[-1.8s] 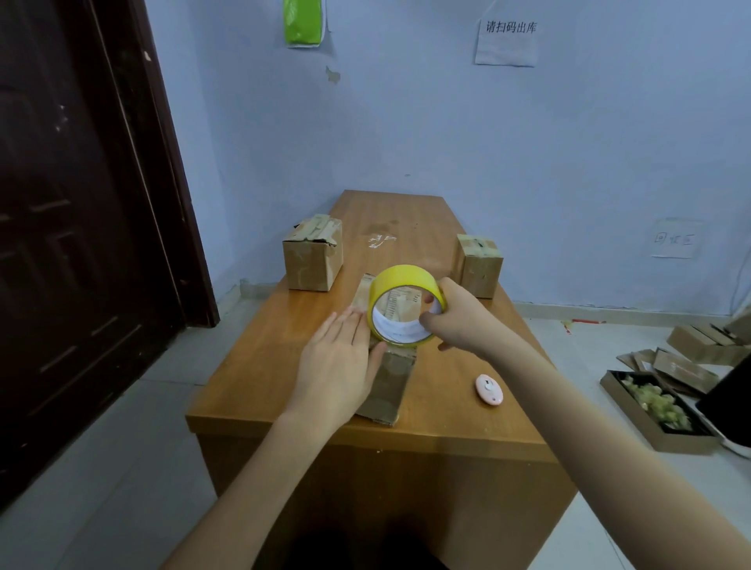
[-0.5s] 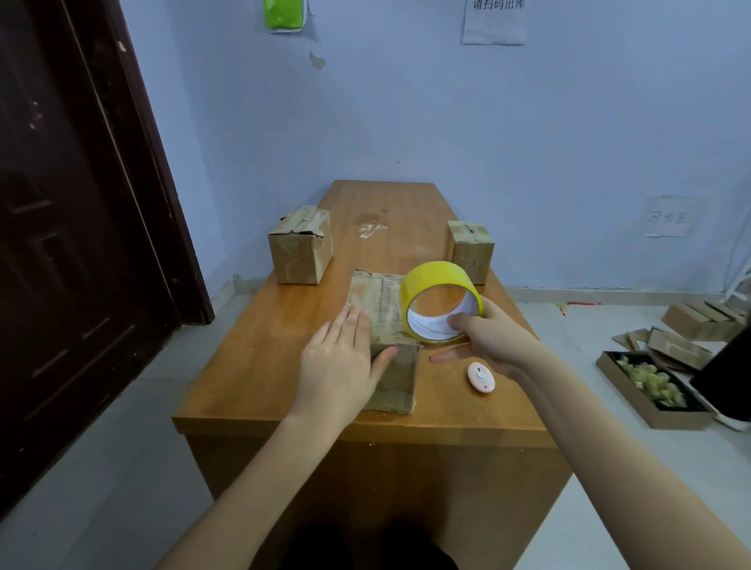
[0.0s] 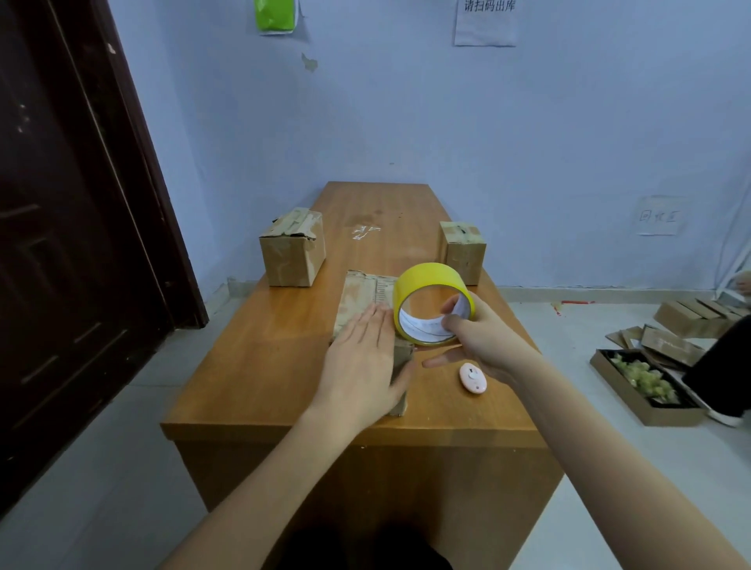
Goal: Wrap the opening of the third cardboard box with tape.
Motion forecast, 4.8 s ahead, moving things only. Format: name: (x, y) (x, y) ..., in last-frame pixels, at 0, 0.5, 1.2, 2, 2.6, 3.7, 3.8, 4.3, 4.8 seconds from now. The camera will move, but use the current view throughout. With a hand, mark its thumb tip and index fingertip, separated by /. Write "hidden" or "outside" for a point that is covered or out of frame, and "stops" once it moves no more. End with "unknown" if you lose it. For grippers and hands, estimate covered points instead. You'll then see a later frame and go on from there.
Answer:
yellow tape roll: (432, 304) (446, 346) (431, 332) (413, 308) (422, 314) (437, 313) (436, 312) (466, 347) (457, 347)
worn brown cardboard box: (372, 338) (371, 338) (358, 337) (399, 350) (388, 353) (387, 345) (387, 346) (386, 344) (376, 342)
left hand: (417, 355)/(388, 301) (413, 354)/(390, 306) (396, 344)/(369, 306) (402, 346)/(375, 300) (384, 361)/(358, 315) (415, 363)/(389, 317) (412, 361)/(388, 315) (413, 362)/(392, 314) (430, 358)/(415, 303)
right hand: (439, 320)/(437, 311) (441, 367)/(437, 360) (408, 348)/(401, 349) (436, 309)/(443, 315) (437, 317)/(438, 312) (459, 323)/(446, 314) (459, 321)/(448, 312) (478, 359)/(471, 348) (476, 354)/(469, 347)

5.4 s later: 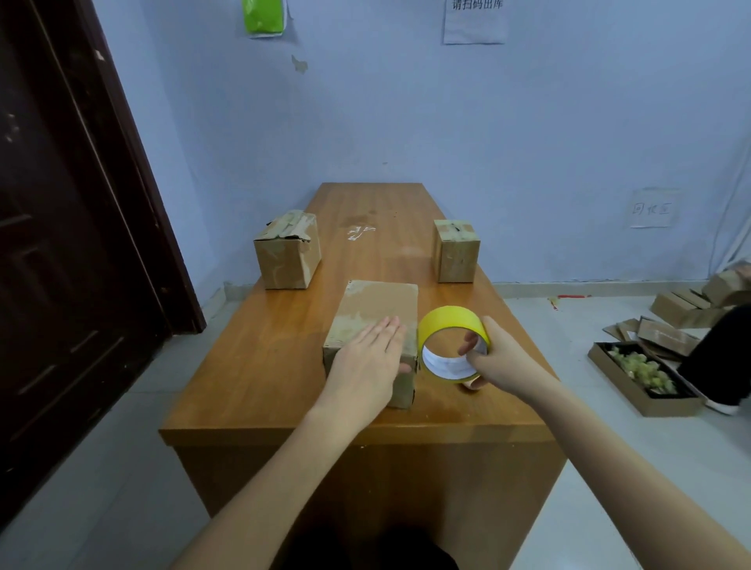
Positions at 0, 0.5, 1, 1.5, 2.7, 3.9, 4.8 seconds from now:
yellow tape roll: (453, 343) (453, 314) (433, 300) (394, 300) (438, 296) (421, 282) (422, 285)
worn brown cardboard box: (372, 342) (375, 334) (394, 338) (390, 350) (399, 346) (409, 345) (411, 344)
left hand: (413, 352)/(408, 306) (407, 337)/(397, 300) (382, 333)/(360, 283) (390, 351)/(364, 317) (400, 350)/(377, 305) (434, 344)/(387, 322) (435, 343)/(390, 320)
right hand: (470, 348)/(469, 345) (427, 336)/(414, 343) (446, 306)/(442, 313) (408, 313)/(415, 301) (449, 306)/(449, 302) (443, 270)/(443, 271) (437, 271)/(432, 280)

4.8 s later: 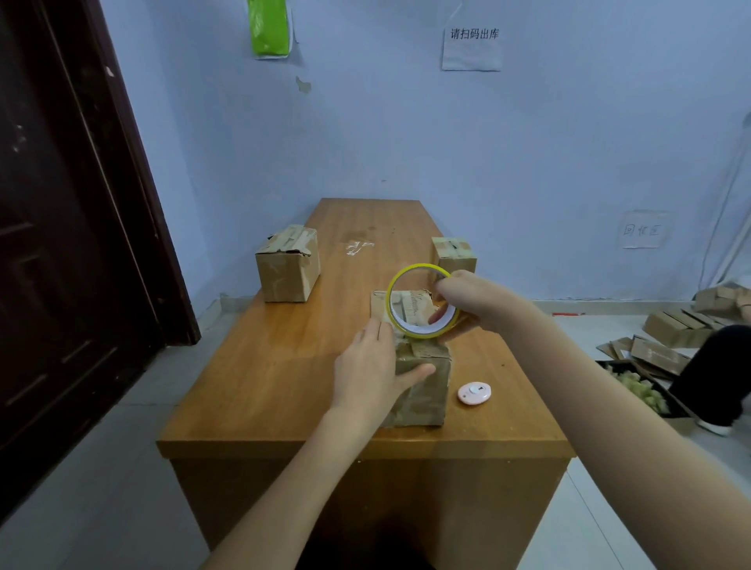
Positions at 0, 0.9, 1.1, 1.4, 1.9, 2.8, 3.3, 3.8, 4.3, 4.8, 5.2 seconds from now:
yellow tape roll: (421, 301) (378, 287) (378, 288) (379, 286) (385, 289) (399, 302) stops
worn brown cardboard box: (410, 358) (394, 355) (388, 351) (387, 353) (389, 355) (403, 369) stops
left hand: (434, 358)/(390, 335) (401, 354)/(379, 317) (393, 342)/(361, 326) (430, 336)/(386, 334) (419, 333)/(391, 339) (386, 358)/(381, 359) (380, 349)/(385, 353) (385, 349)/(387, 353) (378, 353)/(362, 352) (375, 348)/(354, 350) (368, 349)/(349, 350)
right hand: (436, 287)/(431, 296) (380, 260)/(398, 287) (384, 260)/(397, 288) (381, 258)/(410, 290) (386, 291)/(412, 307) (396, 352)/(400, 349) (389, 355)/(387, 350) (397, 346)/(398, 347) (393, 343)/(397, 344) (390, 343)/(395, 350) (388, 342)/(395, 350)

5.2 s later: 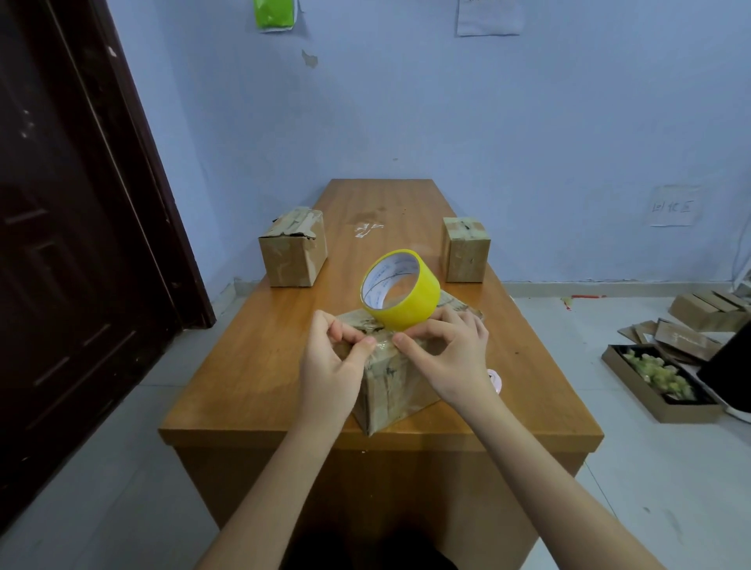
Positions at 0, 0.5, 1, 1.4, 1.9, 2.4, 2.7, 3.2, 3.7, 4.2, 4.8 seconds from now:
yellow tape roll: (400, 289) (401, 290) (401, 291) (400, 291) (380, 279) (398, 283) (421, 299) (396, 296) (425, 281) (452, 340) (449, 339)
worn brown cardboard box: (404, 360) (404, 359) (402, 360) (402, 361) (388, 355) (395, 355) (395, 351) (372, 351) (368, 346) stops
left hand: (369, 339)/(348, 340) (369, 338)/(357, 341) (363, 340)/(354, 345) (362, 340)/(350, 341) (381, 352)/(354, 315) (412, 355)/(376, 332) (398, 372)/(374, 337) (387, 362)/(359, 328) (370, 374)/(354, 326) (390, 362)/(373, 320) (418, 353)/(417, 300)
right hand: (391, 331)/(398, 340) (392, 333)/(398, 342) (400, 336)/(429, 339) (391, 339)/(421, 341) (415, 318)/(425, 312) (405, 289)/(424, 285) (444, 295)/(452, 293) (412, 292)/(409, 295) (453, 275)/(444, 273) (473, 343)/(467, 344) (459, 345)/(463, 343)

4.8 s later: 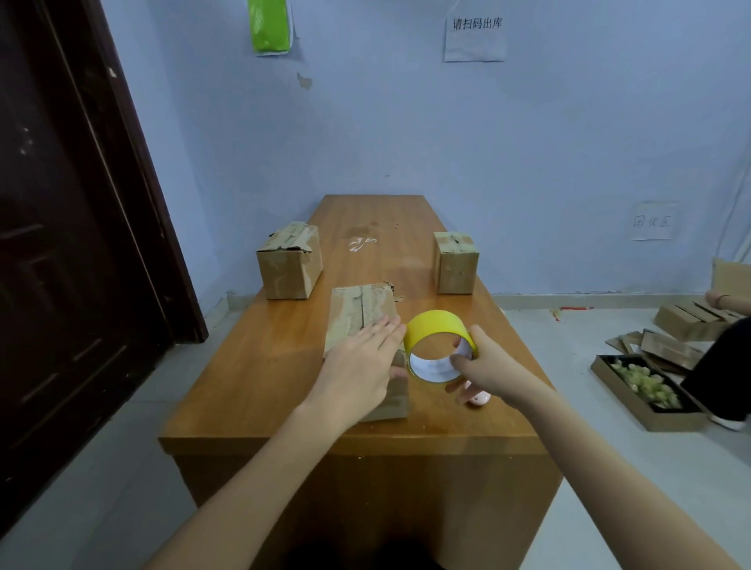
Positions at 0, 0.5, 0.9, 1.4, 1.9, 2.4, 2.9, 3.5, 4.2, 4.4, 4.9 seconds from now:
yellow tape roll: (440, 347) (431, 325) (411, 321) (376, 318) (409, 319) (434, 325) (451, 347) (448, 353) (443, 353) (440, 326) (447, 323)
worn brown cardboard box: (366, 350) (373, 345) (378, 357) (366, 362) (369, 358) (369, 357) (370, 357) (367, 357) (363, 355) (361, 335) (379, 341)
left hand: (411, 359)/(409, 309) (387, 356)/(368, 303) (359, 356)/(337, 310) (361, 379)/(341, 349) (366, 375)/(354, 336) (367, 377)/(350, 342) (373, 374)/(360, 336) (421, 381)/(408, 319) (417, 385)/(406, 315) (418, 360)/(394, 292) (414, 351)/(372, 293)
right hand: (450, 352)/(453, 350) (433, 330)/(430, 322) (434, 324)/(425, 313) (393, 324)/(401, 320) (415, 332)/(417, 327) (447, 336)/(438, 328) (478, 354)/(467, 351) (471, 359)/(463, 356) (464, 355)/(462, 354) (434, 337)/(443, 329) (458, 334)/(451, 324)

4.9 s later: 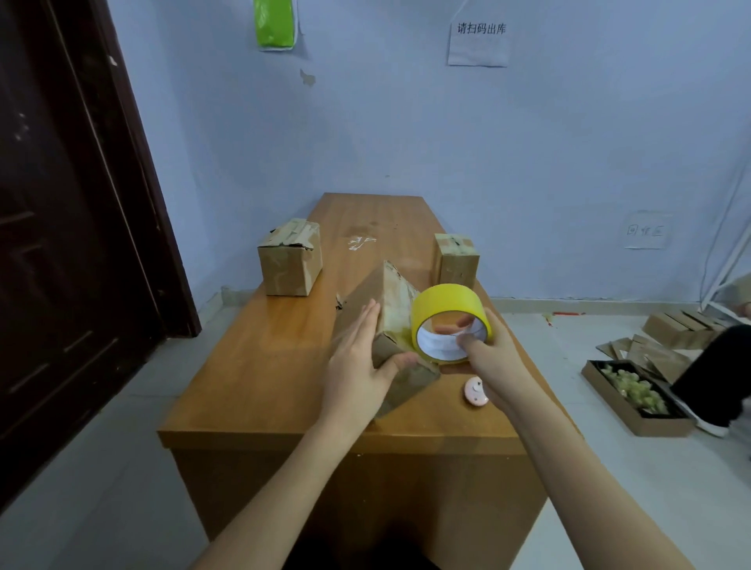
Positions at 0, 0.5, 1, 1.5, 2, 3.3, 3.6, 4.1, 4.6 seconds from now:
yellow tape roll: (451, 323) (415, 311) (382, 308) (398, 306) (427, 313) (446, 350) (442, 331) (432, 336) (420, 326)
worn brown cardboard box: (384, 340) (386, 352) (372, 356) (370, 357) (375, 355) (368, 349) (366, 338) (376, 351) (396, 360)
left hand: (419, 351)/(378, 291) (392, 352)/(369, 325) (376, 363)/(348, 333) (395, 360)/(352, 335) (401, 356)/(371, 308) (412, 376)/(411, 331) (407, 364)/(401, 324) (376, 357)/(366, 320) (386, 356)/(373, 321)
right hand: (461, 335)/(455, 325) (436, 308)/(433, 305) (396, 313)/(401, 310) (403, 321)/(404, 310) (438, 329)/(436, 321) (452, 362)/(458, 346) (422, 342)/(422, 333) (446, 339)/(433, 330) (438, 321)/(439, 318)

